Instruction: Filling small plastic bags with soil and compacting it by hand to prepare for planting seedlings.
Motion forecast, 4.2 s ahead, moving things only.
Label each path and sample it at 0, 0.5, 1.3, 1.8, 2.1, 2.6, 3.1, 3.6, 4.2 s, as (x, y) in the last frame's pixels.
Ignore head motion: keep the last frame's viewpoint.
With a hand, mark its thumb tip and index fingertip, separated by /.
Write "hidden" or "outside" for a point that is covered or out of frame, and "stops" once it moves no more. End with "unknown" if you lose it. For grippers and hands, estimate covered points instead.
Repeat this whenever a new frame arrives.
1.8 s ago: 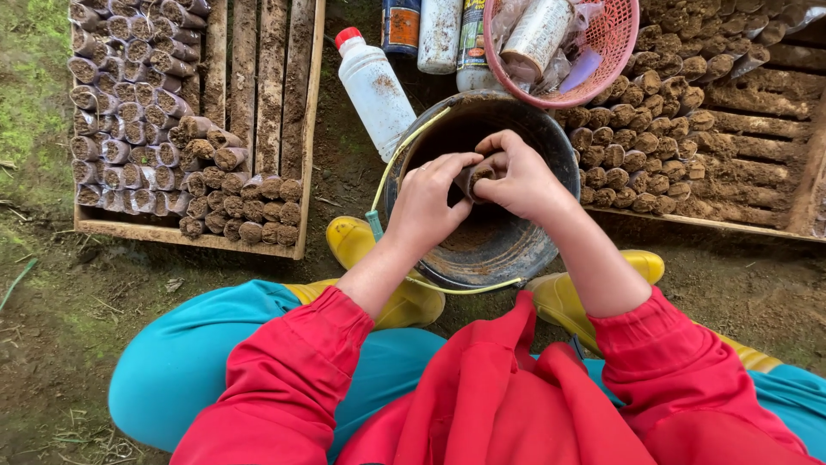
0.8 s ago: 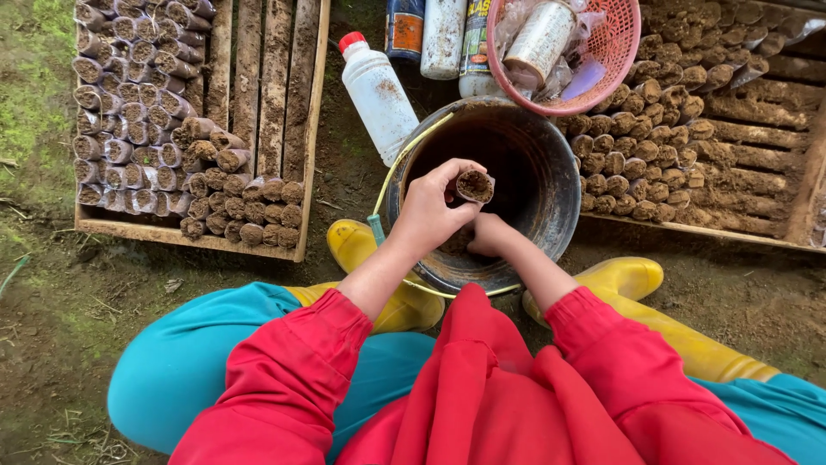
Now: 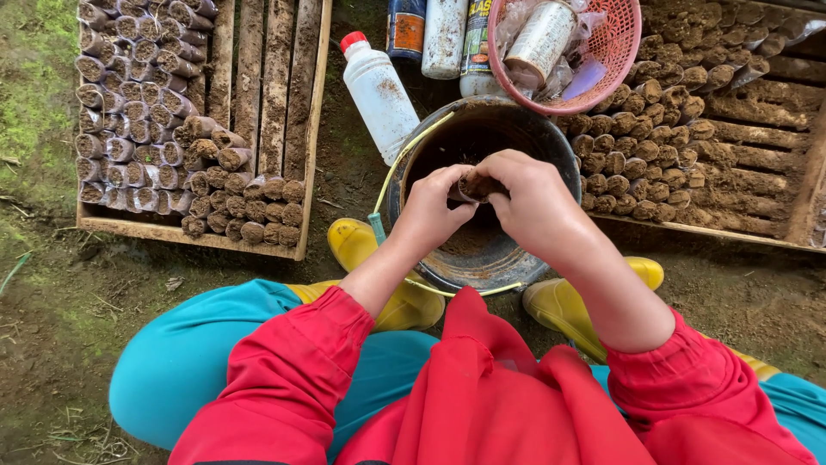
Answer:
right hand: (491, 198)/(473, 175) (516, 202)/(480, 175) (482, 199)/(486, 186) (497, 192)/(501, 184) (471, 232)/(478, 227) (468, 208)/(471, 205) (455, 246)/(460, 233) (503, 190)/(498, 161) (487, 187)/(469, 171)

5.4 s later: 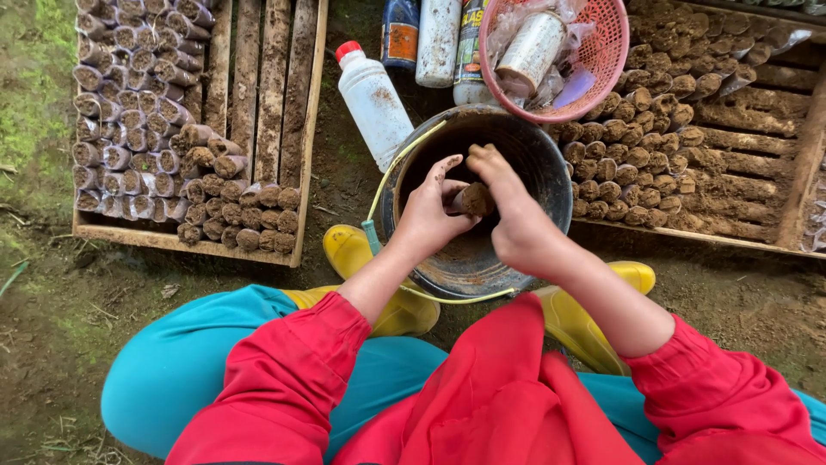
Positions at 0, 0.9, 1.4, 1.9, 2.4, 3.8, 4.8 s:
small plastic seedling bag with soil: (471, 200) (673, 175) (673, 182) (643, 187) (642, 193) hidden hidden
left hand: (476, 218)/(458, 159) (492, 222)/(508, 182) (585, 294)/(606, 287) (568, 296)/(579, 298) (560, 295)/(573, 289) (414, 220)/(418, 196) (450, 188)/(452, 149)
right hand: (519, 227)/(473, 157) (671, 195)/(669, 176) (674, 198)/(669, 187) (637, 202)/(644, 174) (664, 211)/(648, 179) (460, 194)/(466, 188) (489, 192)/(481, 186)

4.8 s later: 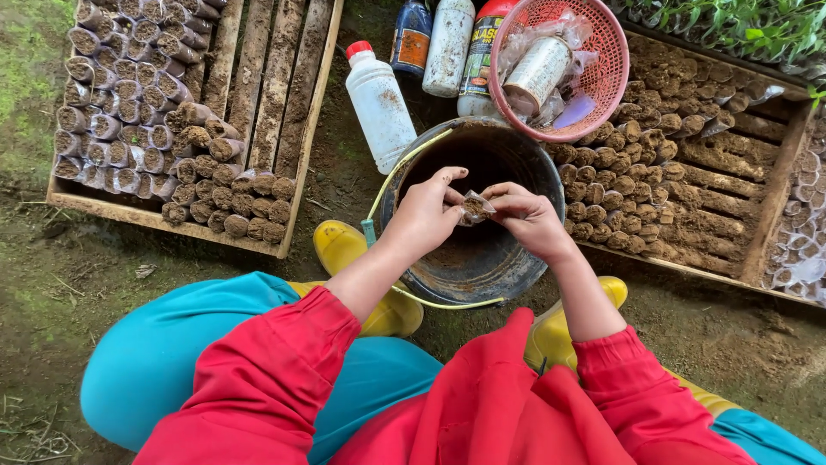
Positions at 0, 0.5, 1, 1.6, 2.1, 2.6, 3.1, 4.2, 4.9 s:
small plastic seedling bag with soil: (474, 208) (466, 215) (463, 199) (458, 199) (467, 208) (468, 206) (467, 193) (476, 202) (478, 197)
left hand: (457, 209)/(462, 173) (453, 201)/(468, 164) (447, 192)/(452, 199) (440, 199)/(449, 199) (448, 208)/(453, 200) (449, 214)/(456, 197) (457, 202)/(467, 183) stops
right hand: (489, 215)/(483, 209) (474, 206)/(485, 187) (468, 236)/(483, 234) (452, 249)/(449, 240) (472, 217)/(471, 190) (467, 226)/(468, 193) (484, 232)/(488, 225) (482, 215)/(484, 181) (496, 206)/(490, 174)

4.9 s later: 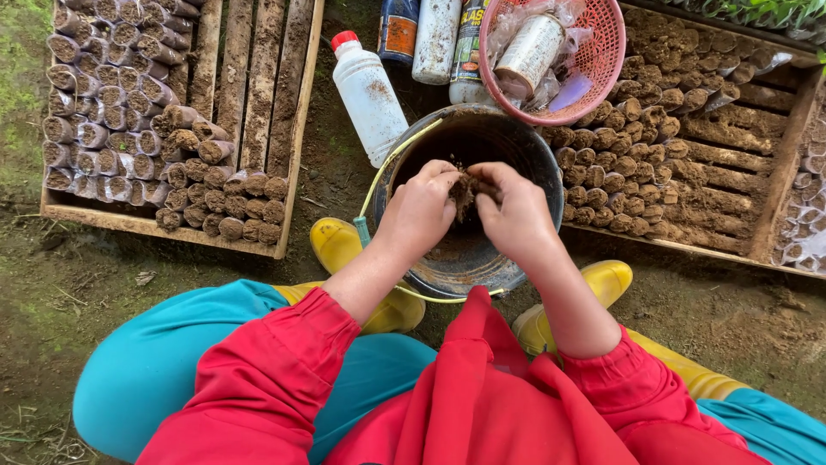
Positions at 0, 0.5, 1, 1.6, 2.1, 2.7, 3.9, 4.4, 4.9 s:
small plastic seedling bag with soil: (462, 191) (474, 185) (480, 194) (463, 190) (462, 191) (462, 197) (463, 207) stops
left hand: (446, 201)/(456, 179) (462, 202)/(474, 181) (467, 213)/(483, 167) (472, 206)/(472, 179) (473, 210)/(475, 181) (469, 214)/(464, 191) (476, 224)/(457, 212) (473, 223)/(464, 209) (473, 219)/(472, 196)
right hand: (481, 200)/(474, 168) (476, 188)/(481, 162) (496, 195)/(493, 147) (482, 186)/(484, 178) (441, 255)/(443, 238) (509, 152)/(501, 152) (502, 136)/(503, 188) (499, 145)/(493, 197) (492, 185)/(491, 170)

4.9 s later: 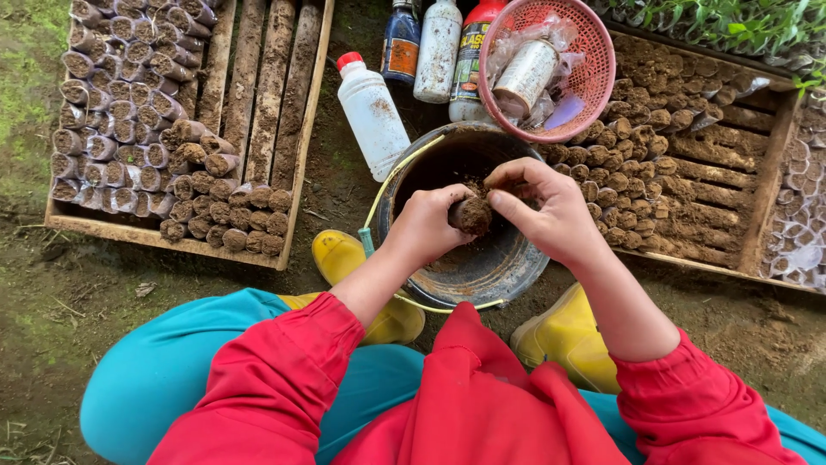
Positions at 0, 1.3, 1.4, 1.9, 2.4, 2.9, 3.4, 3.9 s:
small plastic seedling bag with soil: (470, 214) (468, 194) (480, 202) (465, 213) (459, 213) (478, 207) (484, 205) (475, 198)
left hand: (475, 230)/(474, 208) (472, 225)/(480, 184) (481, 236)/(490, 193) (469, 239)/(480, 208) (458, 236)/(474, 205) (474, 228)/(481, 204) (478, 225)/(487, 198) (477, 221)/(491, 184)
right hand: (493, 198)/(492, 183) (472, 226)/(474, 213) (467, 220)/(468, 210) (441, 247)/(440, 243) (501, 222)/(502, 196) (494, 216)/(490, 194) (521, 219)/(499, 172) (513, 215)/(508, 153)

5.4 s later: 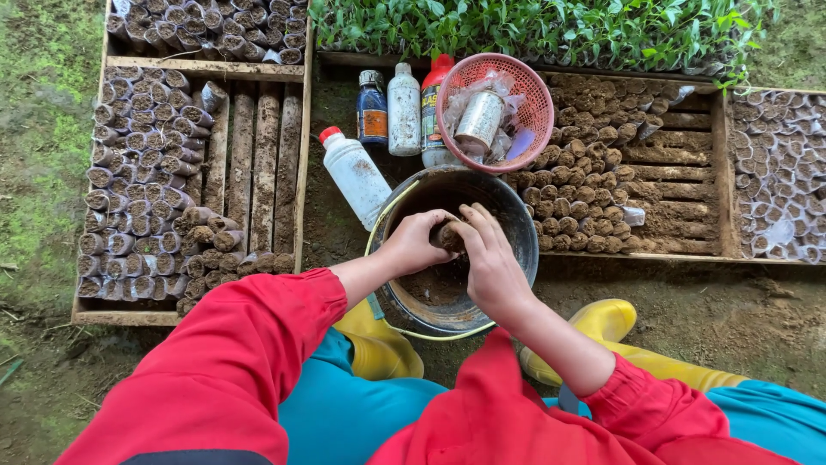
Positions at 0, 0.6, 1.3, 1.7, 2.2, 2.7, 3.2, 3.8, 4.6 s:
small plastic seedling bag with soil: (448, 236) (452, 239) (452, 235) (447, 239) (446, 242) (449, 241) (441, 242) (450, 246) (636, 224)
left hand: (453, 254)/(457, 225) (455, 257)/(463, 227) (458, 255)/(461, 214) (454, 261)/(458, 224) (449, 262)/(453, 230) (449, 260)/(453, 230) (451, 262)/(452, 220) (454, 250)/(459, 214) (491, 267)/(478, 269)
right hand: (481, 252)/(453, 221) (492, 258)/(457, 242) (496, 255)/(478, 191) (440, 299)/(440, 290) (482, 245)/(473, 237) (486, 247)/(453, 211) (477, 265)/(445, 218) (462, 271)/(453, 244) (646, 240)/(640, 221)

